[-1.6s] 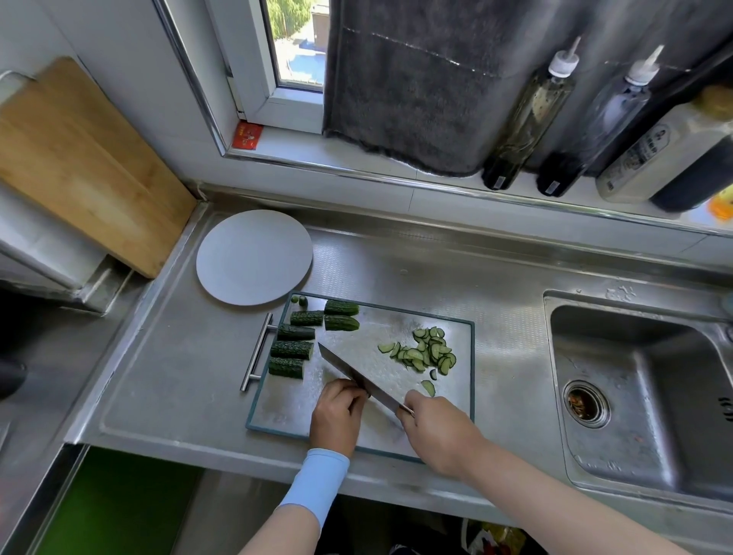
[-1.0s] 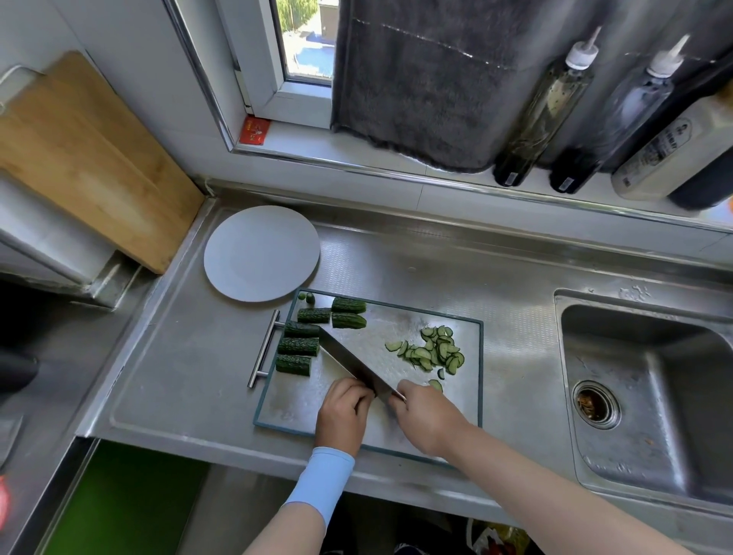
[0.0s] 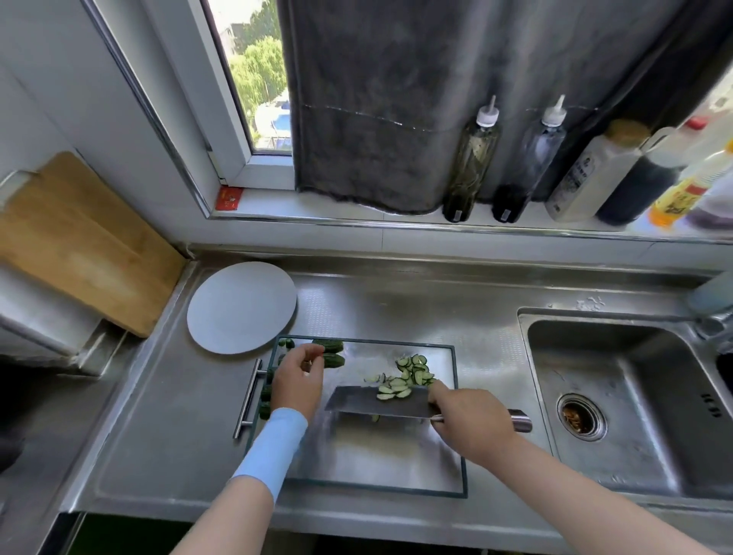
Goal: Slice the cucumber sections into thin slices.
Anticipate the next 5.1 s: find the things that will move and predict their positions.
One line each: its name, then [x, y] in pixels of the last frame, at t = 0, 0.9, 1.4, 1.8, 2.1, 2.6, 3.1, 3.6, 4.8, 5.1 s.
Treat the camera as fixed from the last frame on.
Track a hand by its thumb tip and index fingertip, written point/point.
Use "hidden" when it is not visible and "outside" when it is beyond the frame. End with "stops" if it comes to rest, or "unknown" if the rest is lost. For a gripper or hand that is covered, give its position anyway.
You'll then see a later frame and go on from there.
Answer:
steel cleaver: [395, 403] [410, 410] [400, 408] [397, 408] [379, 429] [402, 404] [406, 378] [393, 395] [367, 423] [369, 424]
halved cucumber section: [332, 360] [332, 360] [332, 360] [332, 360] [332, 360] [332, 360] [333, 360] [333, 368] [347, 416] [348, 416]
left hand: [322, 359]/[327, 352] [368, 390]/[398, 386] [353, 381]/[384, 385] [328, 354]/[351, 342] [299, 390]/[312, 377] [325, 388]/[341, 368] [323, 368]/[326, 345] [333, 375]/[325, 363] [351, 442]/[353, 433] [350, 433]/[352, 428]
right hand: [432, 411]/[435, 396] [443, 406]/[441, 396] [442, 408]/[436, 395] [430, 414]/[433, 408] [408, 446]/[412, 450] [444, 425]/[459, 437] [446, 393]/[457, 402] [425, 413]/[433, 425] [404, 444]/[392, 426] [408, 443]/[397, 432]

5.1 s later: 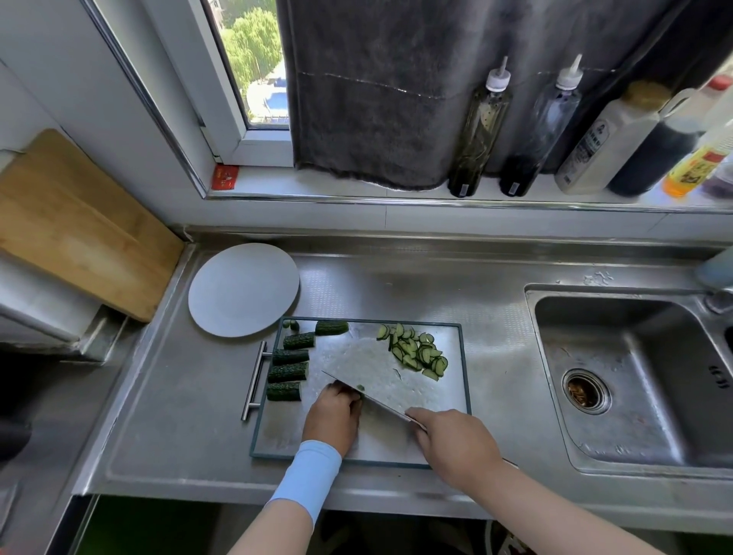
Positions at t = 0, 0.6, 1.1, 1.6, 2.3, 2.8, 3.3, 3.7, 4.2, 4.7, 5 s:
steel cleaver: [378, 403] [363, 384] [381, 379] [400, 348] [380, 346] [374, 379] [378, 381] [375, 388] [376, 391] [364, 375] [370, 388]
left hand: [359, 412]/[361, 408] [356, 410]/[359, 409] [294, 349]/[301, 345] [352, 368]/[361, 363] [282, 332]/[281, 318] [342, 392]/[341, 389] [366, 400]/[367, 401] [368, 412]/[370, 403] stops
right hand: [418, 421]/[406, 411] [403, 405]/[408, 423] [424, 394]/[407, 370] [427, 372]/[418, 358] [405, 369]/[395, 360] [411, 397]/[406, 410] [416, 403]/[401, 404] [412, 409]/[400, 399] [415, 409]/[401, 396] [402, 398]/[392, 409] [407, 406]/[395, 405]

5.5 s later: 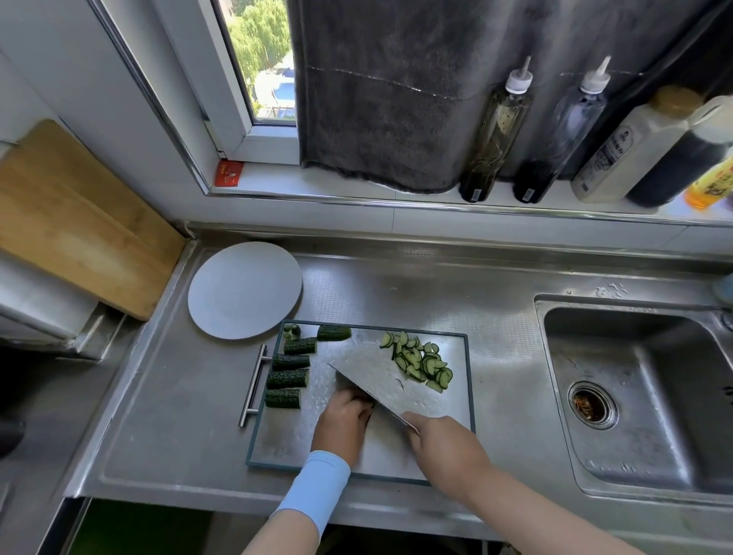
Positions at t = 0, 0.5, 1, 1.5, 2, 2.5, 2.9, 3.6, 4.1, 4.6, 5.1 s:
steel cleaver: [376, 399] [372, 401] [365, 392] [377, 407] [361, 393] [378, 409] [356, 390] [366, 402] [356, 394] [370, 407] [359, 398]
right hand: [415, 425]/[401, 430] [412, 426]/[398, 427] [406, 419]/[398, 431] [416, 431]/[401, 424] [394, 412]/[382, 415] [418, 434]/[405, 436] [390, 413]/[377, 414] [405, 427]/[409, 429] [386, 418]/[394, 421] [407, 434]/[415, 438] [397, 424]/[402, 427]

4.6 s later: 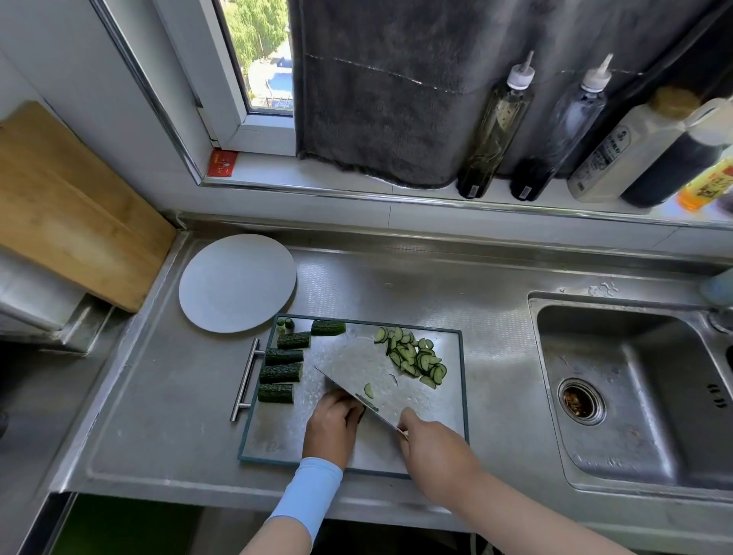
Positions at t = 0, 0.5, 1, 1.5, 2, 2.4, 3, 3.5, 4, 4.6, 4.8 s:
steel cleaver: [364, 403] [353, 393] [366, 405] [350, 392] [365, 406] [351, 394] [366, 408] [355, 402] [363, 407] [363, 412] [370, 416]
right hand: [401, 429]/[409, 434] [391, 419]/[396, 423] [405, 432]/[410, 436] [385, 414]/[390, 417] [402, 433]/[412, 440] [385, 418]/[392, 425] [402, 435]/[412, 444] [391, 429]/[398, 436] [397, 433]/[407, 442] [401, 440]/[409, 447] [407, 445]/[416, 453]

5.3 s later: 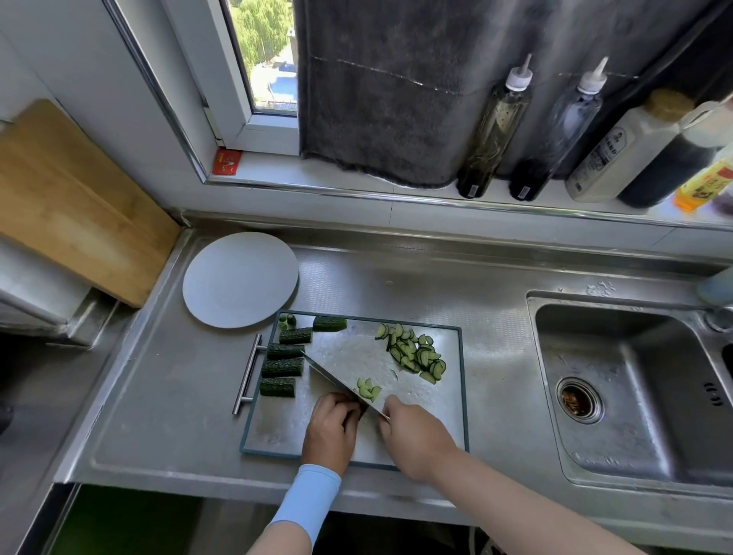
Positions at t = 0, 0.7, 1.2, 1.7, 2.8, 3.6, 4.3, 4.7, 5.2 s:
steel cleaver: [348, 389] [356, 395] [362, 403] [354, 396] [352, 398] [364, 413] [373, 419] [373, 421] [364, 413]
right hand: [381, 414]/[390, 421] [390, 422]/[398, 432] [398, 432]/[407, 442] [389, 425]/[397, 435] [387, 423]/[396, 435] [400, 437]/[409, 453] [408, 444]/[417, 462] [408, 448]/[416, 462] [401, 437]/[409, 454]

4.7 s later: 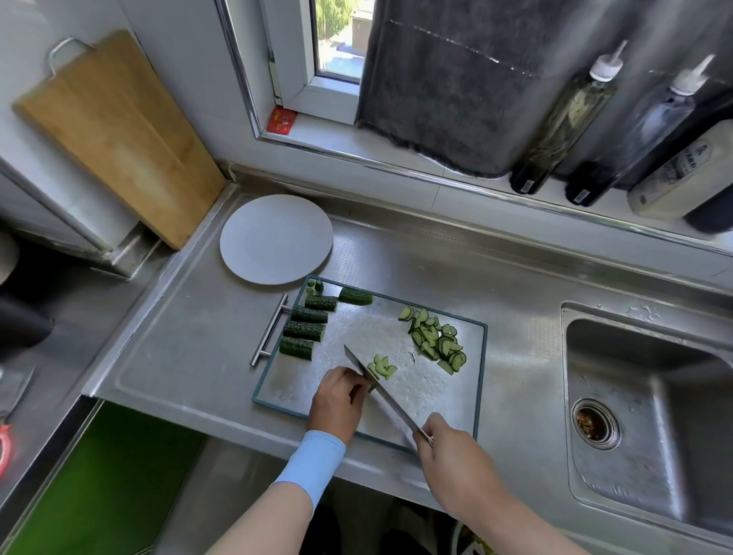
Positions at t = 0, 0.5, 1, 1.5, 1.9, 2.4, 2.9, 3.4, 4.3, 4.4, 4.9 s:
steel cleaver: [387, 395] [379, 386] [378, 386] [371, 378] [377, 384] [375, 383] [378, 388] [379, 387] [418, 351] [425, 350] [439, 373]
halved cucumber section: [368, 386] [367, 387] [367, 387] [366, 387] [366, 388] [366, 388] [365, 388] [364, 389] [391, 360] [399, 359] hidden
small bunch of thin cucumber slices: [383, 367] [383, 367] [383, 367] [383, 367] [383, 367] [383, 367] [383, 367] [383, 367] [383, 367] [383, 367] [436, 359]
left hand: [364, 391]/[367, 386] [362, 391]/[365, 389] [364, 393]/[365, 387] [360, 392]/[364, 388] [361, 391]/[364, 386] [359, 393]/[364, 388] [362, 393]/[362, 389] [361, 392]/[363, 389] [394, 363]/[392, 362] [400, 358]/[402, 355] [417, 379]/[407, 358]
right hand: [418, 427]/[424, 443] [412, 417]/[418, 434] [409, 415]/[416, 430] [405, 410]/[410, 426] [406, 415]/[412, 432] [407, 416]/[412, 432] [409, 419]/[416, 436] [409, 416]/[414, 434] [446, 379]/[458, 397] [455, 377]/[462, 387] [457, 382]/[456, 370]

